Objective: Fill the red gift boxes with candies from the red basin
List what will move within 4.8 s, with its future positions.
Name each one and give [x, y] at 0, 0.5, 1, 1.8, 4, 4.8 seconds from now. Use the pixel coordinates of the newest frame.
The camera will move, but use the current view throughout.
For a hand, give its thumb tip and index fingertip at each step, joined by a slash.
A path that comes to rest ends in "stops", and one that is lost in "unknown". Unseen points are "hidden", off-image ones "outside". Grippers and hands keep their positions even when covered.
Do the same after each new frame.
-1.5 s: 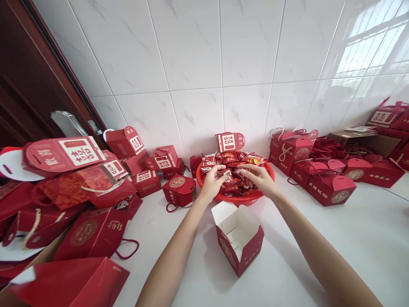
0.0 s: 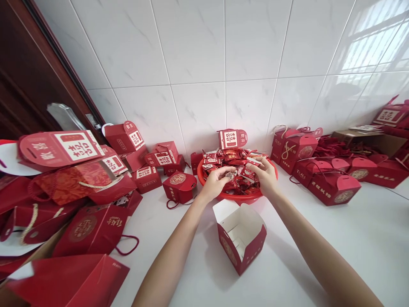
red gift box with white interior: [240, 236] [240, 236] [240, 236] [240, 236] [241, 245] [241, 245]
red and white wrapped candy: hidden hidden [226, 178] [227, 218] [238, 245] hidden
red wrapped candy: hidden hidden hidden [248, 172] [244, 241] hidden
left hand: [232, 179]/[239, 171] [239, 180]/[238, 187] [235, 168]/[235, 173] [232, 211]/[241, 206] [228, 257]/[233, 227] [239, 246]/[242, 229]
right hand: [246, 163]/[251, 162] [252, 161]/[255, 160] [241, 166]/[244, 167] [243, 165]/[245, 169] [257, 232]/[254, 220] [257, 229]/[251, 231]

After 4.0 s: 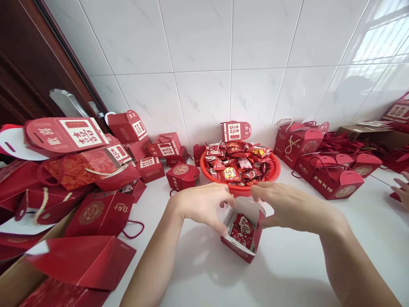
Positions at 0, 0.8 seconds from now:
left hand: [230, 242]/[235, 216] [241, 233]/[243, 218]
right hand: [258, 221]/[255, 210] [258, 218]/[252, 220]

